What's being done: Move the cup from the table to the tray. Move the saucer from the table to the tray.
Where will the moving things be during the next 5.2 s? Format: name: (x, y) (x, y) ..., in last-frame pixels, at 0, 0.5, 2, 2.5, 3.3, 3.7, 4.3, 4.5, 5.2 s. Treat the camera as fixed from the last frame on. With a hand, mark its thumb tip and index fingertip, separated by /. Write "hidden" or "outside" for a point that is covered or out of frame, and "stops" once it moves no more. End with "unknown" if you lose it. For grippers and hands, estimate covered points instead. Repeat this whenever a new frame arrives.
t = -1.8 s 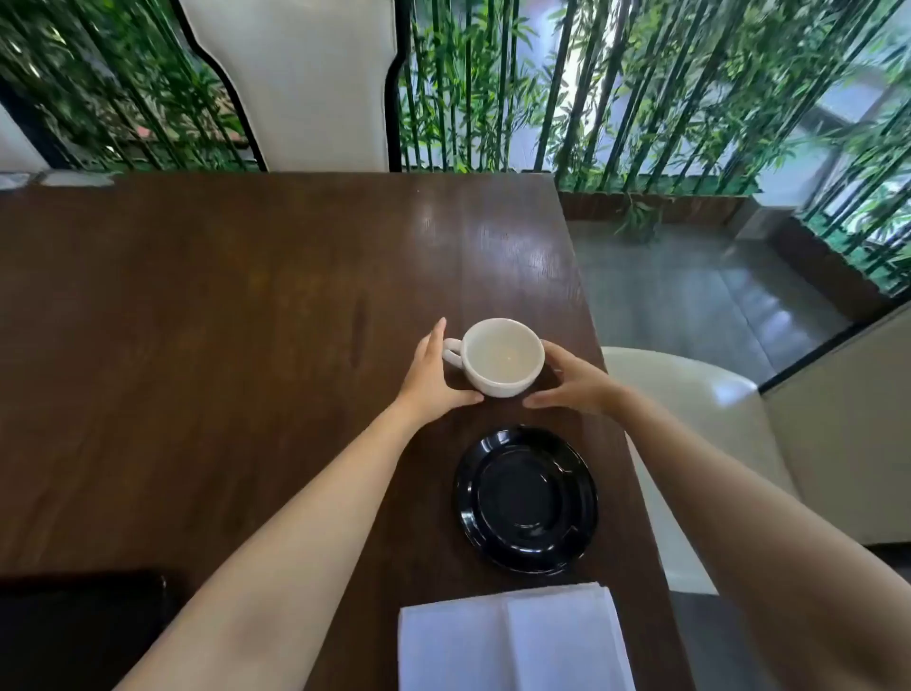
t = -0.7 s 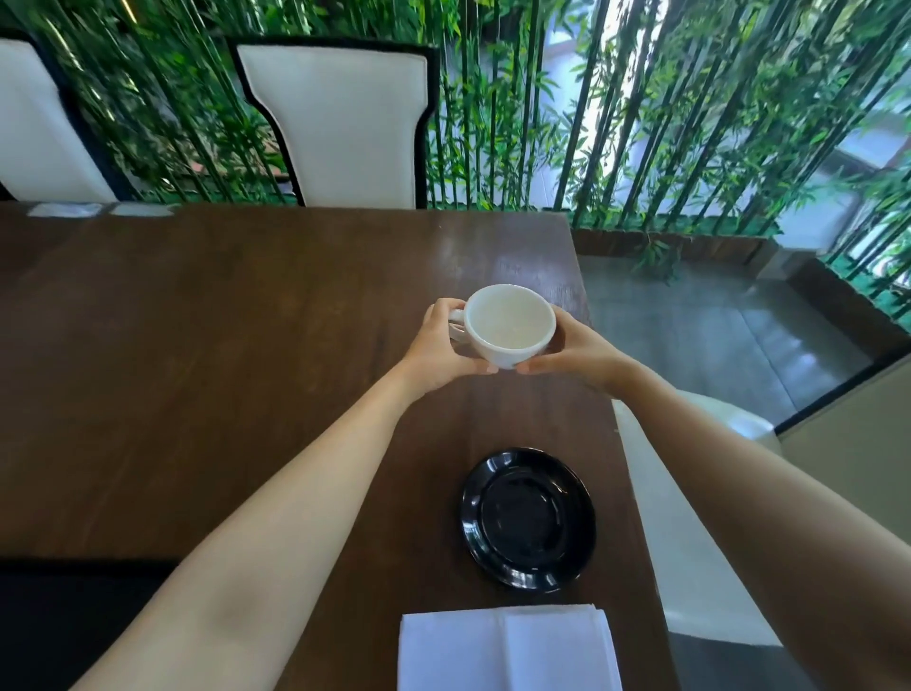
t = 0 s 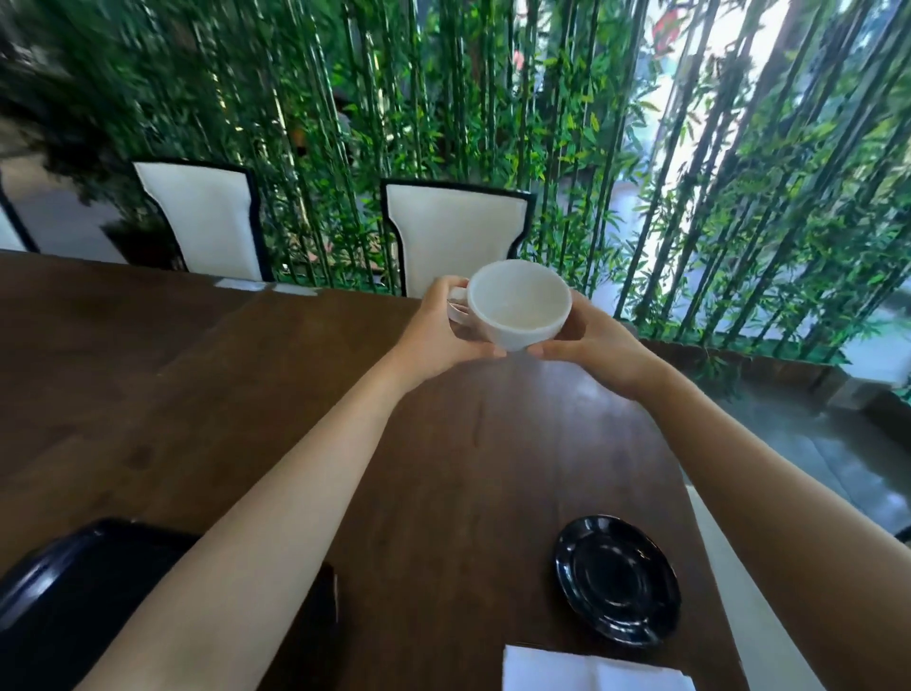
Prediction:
white cup: (518, 302) (239, 306) (40, 594) (69, 577) (45, 587) stops
left hand: (503, 351)/(472, 288) (246, 363)/(209, 288) (88, 636)/(37, 599) (114, 619)/(66, 579) (28, 634)/(29, 563) (64, 535)/(82, 481) (306, 432)/(319, 390) (407, 431)/(414, 390) (615, 500)/(608, 461)
right hand: (527, 357)/(528, 289) (271, 365)/(275, 283) (94, 631)/(96, 554) (128, 612)/(120, 540) (157, 570)/(155, 509) (191, 497)/(194, 444) (392, 431)/(394, 376) (495, 436)/(490, 379) (701, 548)/(688, 487)

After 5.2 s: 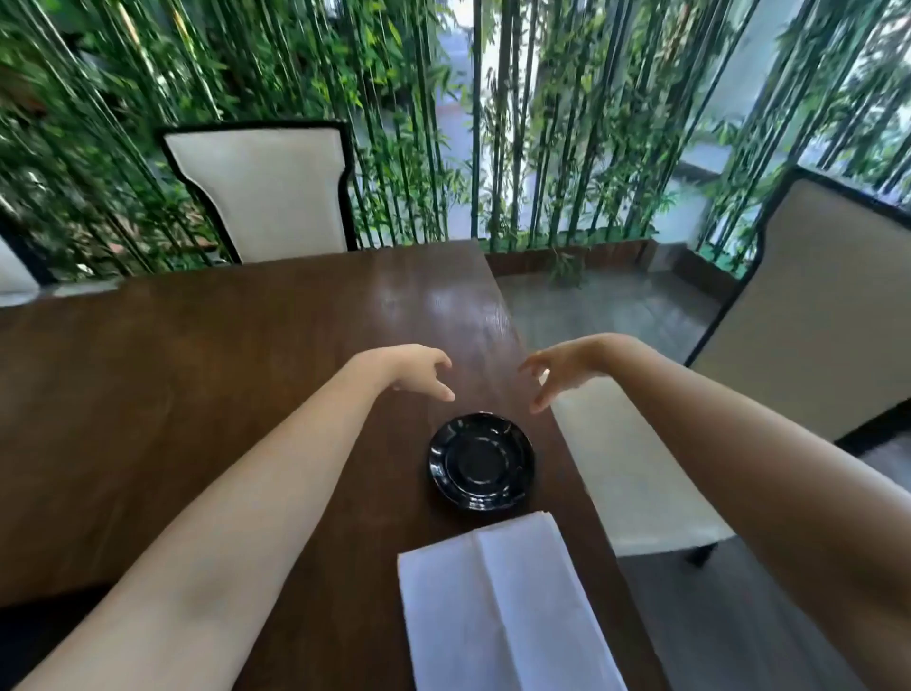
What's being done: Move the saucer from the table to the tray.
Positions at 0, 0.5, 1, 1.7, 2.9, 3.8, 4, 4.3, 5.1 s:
black saucer: (481, 462) (481, 462) (480, 461) (468, 435) (21, 482) outside outside outside outside
left hand: (456, 395)/(449, 364) (458, 450)/(448, 415) (438, 463)/(443, 418) (425, 446)/(424, 400) outside outside outside outside outside
right hand: (529, 409)/(518, 364) (518, 463)/(508, 425) (520, 464)/(500, 421) (518, 431)/(482, 396) (151, 417)/(40, 399) (85, 606)/outside (119, 612)/(51, 618) (135, 608)/(68, 622) (136, 595)/(77, 605)

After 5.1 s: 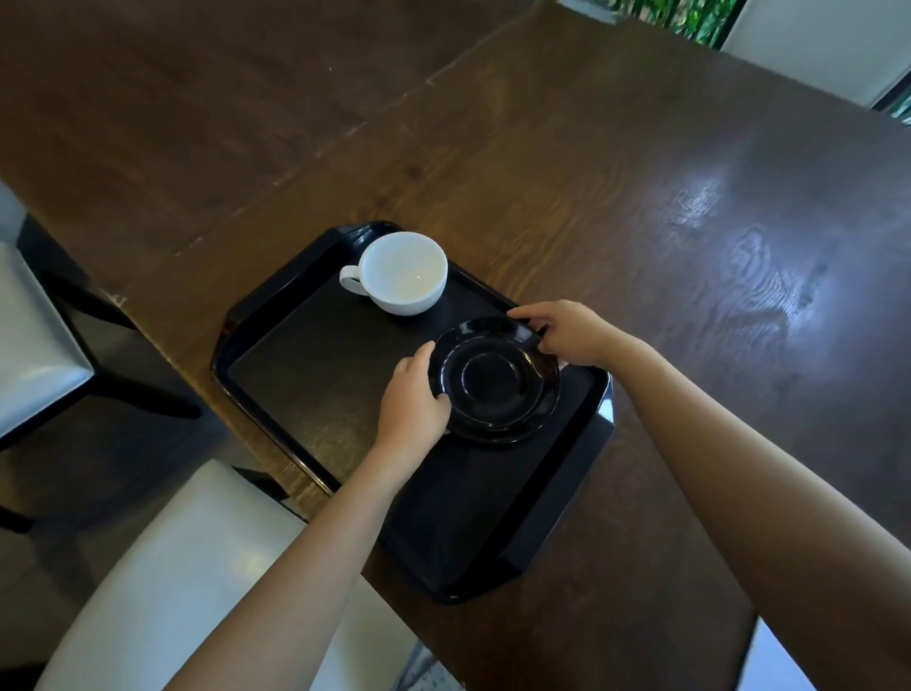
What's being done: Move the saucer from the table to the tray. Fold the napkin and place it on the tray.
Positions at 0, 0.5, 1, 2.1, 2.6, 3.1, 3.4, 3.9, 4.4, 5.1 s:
white cloth napkin: (770, 664) (770, 664) (770, 664) (770, 664) (766, 668) outside outside outside outside (844, 595)
left hand: (446, 386)/(442, 337) (467, 350)/(457, 318) (620, 314)/(616, 272) outside/(886, 660) outside/(900, 662) outside outside outside outside (794, 643)/(807, 638)
right hand: (550, 343)/(506, 313) (578, 337)/(556, 313) (743, 354)/(719, 304) outside outside outside outside outside outside outside

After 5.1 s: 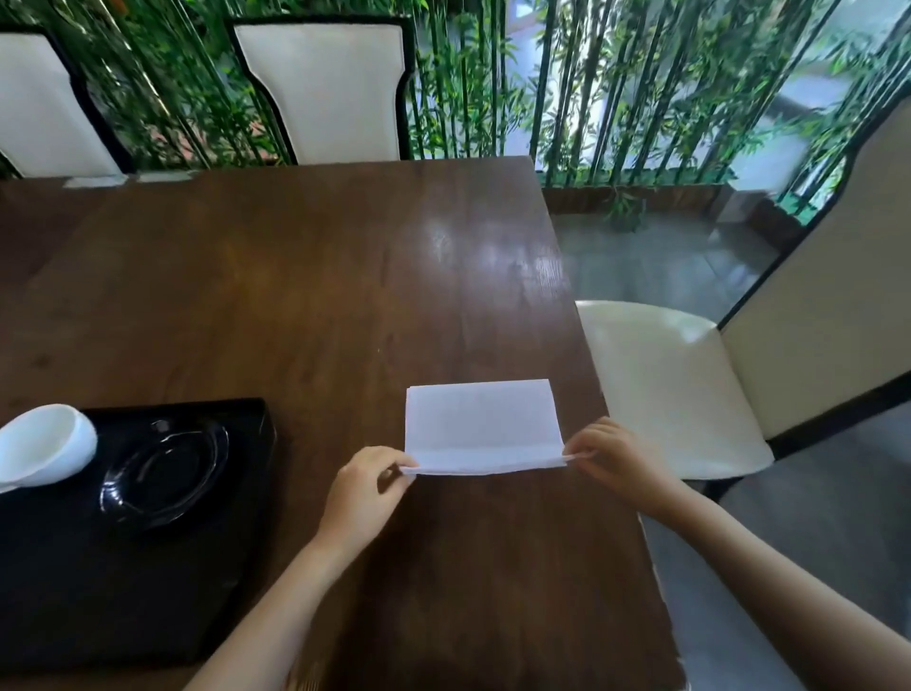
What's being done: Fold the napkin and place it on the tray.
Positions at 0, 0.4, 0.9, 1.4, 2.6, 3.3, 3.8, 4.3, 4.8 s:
white cloth napkin: (481, 426) (483, 413) (483, 412) (482, 413) (491, 414) (479, 413) (520, 408) (520, 402) (525, 402)
left hand: (409, 474)/(414, 466) (413, 392)/(412, 390) (410, 388)/(400, 378) (452, 398)/(439, 368) (460, 392)/(444, 361) (424, 405)/(420, 411) (496, 383)/(489, 375) (571, 403)/(547, 390) (567, 437)/(556, 430)
right hand: (570, 461)/(568, 459) (557, 390)/(552, 393) (552, 381)/(552, 371) (464, 404)/(464, 375) (521, 397)/(523, 367) (520, 398)/(522, 369) (523, 387)/(519, 369) (539, 367)/(535, 370) (553, 373)/(547, 375)

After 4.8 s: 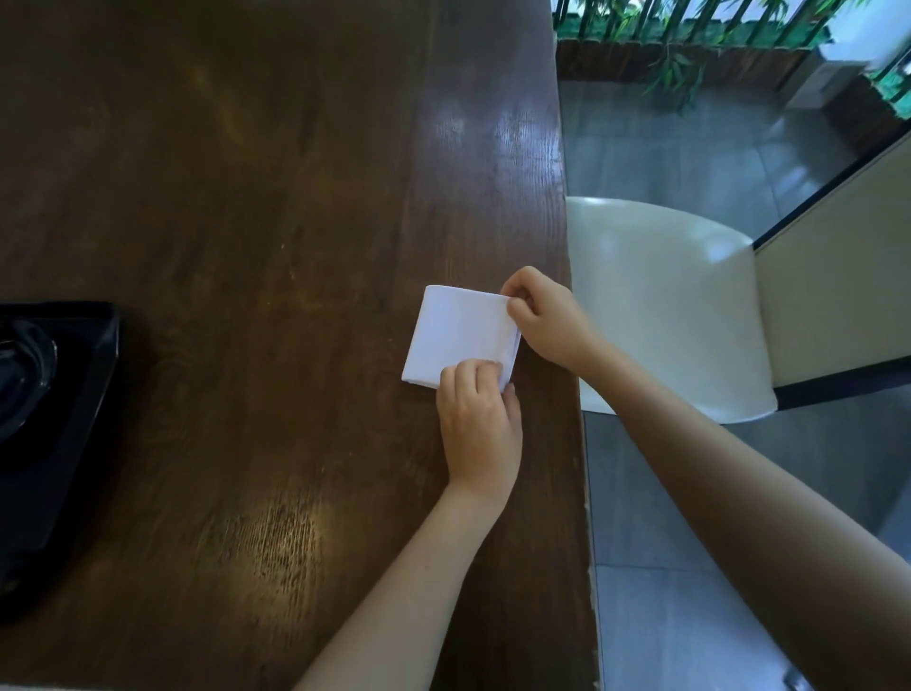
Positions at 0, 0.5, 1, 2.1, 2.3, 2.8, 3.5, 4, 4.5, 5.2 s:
white cloth napkin: (463, 336) (461, 334) (463, 337) (464, 345) (465, 344) (463, 312) (417, 264) (403, 154) outside outside
left hand: (514, 388)/(502, 377) (507, 391)/(501, 381) (508, 399)/(503, 392) (444, 339)/(418, 292) (436, 305)/(414, 276) (442, 282)/(433, 292) (354, 222)/(362, 252) outside outside outside
right hand: (512, 297)/(504, 300) (523, 324)/(506, 302) (532, 294)/(508, 269) (488, 328)/(479, 283) (489, 327)/(479, 284) (499, 276)/(490, 279) (475, 179)/(476, 201) outside outside/(397, 3) outside

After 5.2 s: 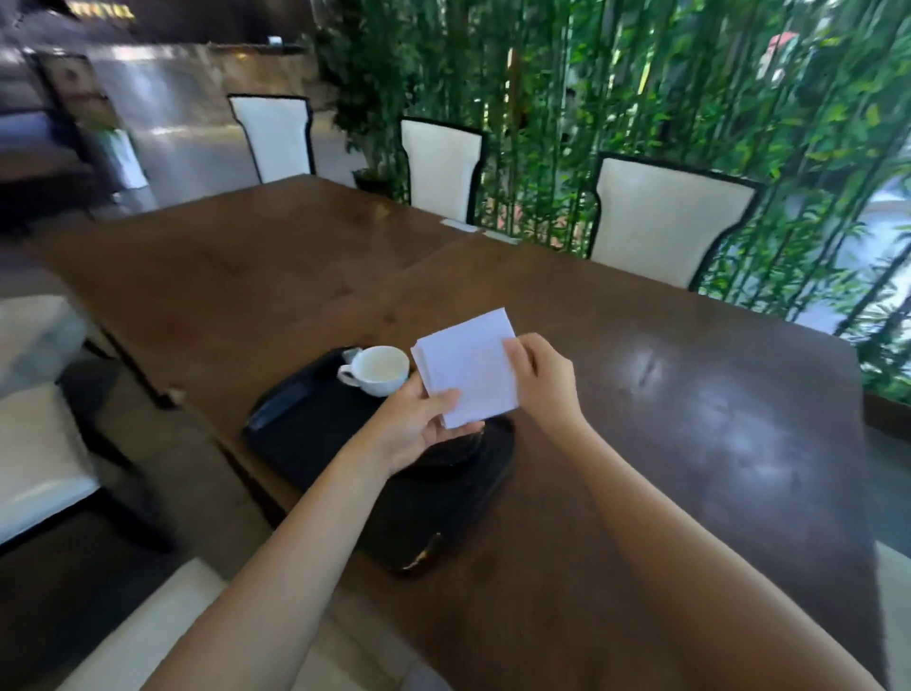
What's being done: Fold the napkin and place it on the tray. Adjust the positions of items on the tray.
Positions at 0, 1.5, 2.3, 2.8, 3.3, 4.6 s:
black saucer: (453, 450) (453, 450) (453, 450) (453, 450) (440, 434) (434, 437)
white cloth napkin: (467, 368) (347, 453) (342, 460) (346, 470) stops
left hand: (460, 389)/(460, 361) (311, 446)/(315, 438) (302, 455)/(314, 439) (315, 427)/(325, 411) (399, 419)/(404, 411) (353, 370)/(352, 359)
right hand: (510, 341)/(508, 362) (334, 481)/(362, 466) (329, 489)/(360, 479) (347, 478)/(373, 468) (477, 434)/(486, 424) (388, 392)/(400, 363)

